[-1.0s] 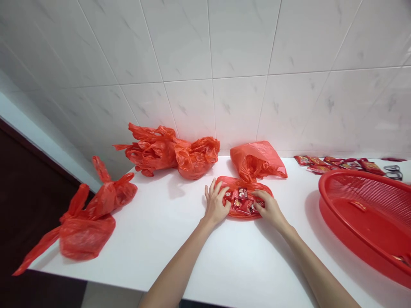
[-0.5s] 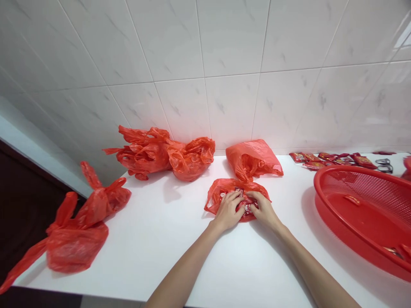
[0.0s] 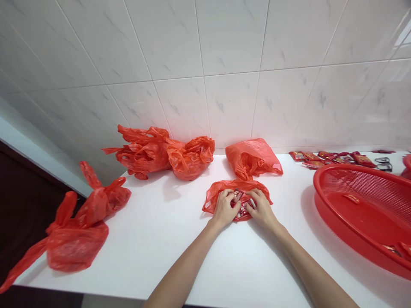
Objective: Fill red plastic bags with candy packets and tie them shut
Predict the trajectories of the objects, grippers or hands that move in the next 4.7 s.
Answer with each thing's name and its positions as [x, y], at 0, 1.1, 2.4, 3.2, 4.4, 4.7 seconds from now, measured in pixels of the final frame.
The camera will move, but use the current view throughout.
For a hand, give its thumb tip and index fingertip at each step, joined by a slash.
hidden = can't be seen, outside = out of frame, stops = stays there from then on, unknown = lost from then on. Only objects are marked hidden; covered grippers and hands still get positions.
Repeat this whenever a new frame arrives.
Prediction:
open red plastic bag of candy: [238, 198] [236, 196] [238, 196] [233, 195] [234, 186] [236, 186]
red candy packet with white label: [238, 196] [240, 195] [240, 193] [229, 188] [237, 196] [243, 198]
left hand: [237, 201]/[237, 204] [235, 198]/[238, 197] [238, 199]/[242, 190] [223, 191]/[226, 186] [233, 197]/[236, 193] [238, 199]/[239, 192]
right hand: [246, 202]/[243, 194] [243, 202]/[241, 200] [242, 211]/[235, 207] [243, 200]/[246, 187] [247, 199]/[243, 187] [241, 202]/[241, 190]

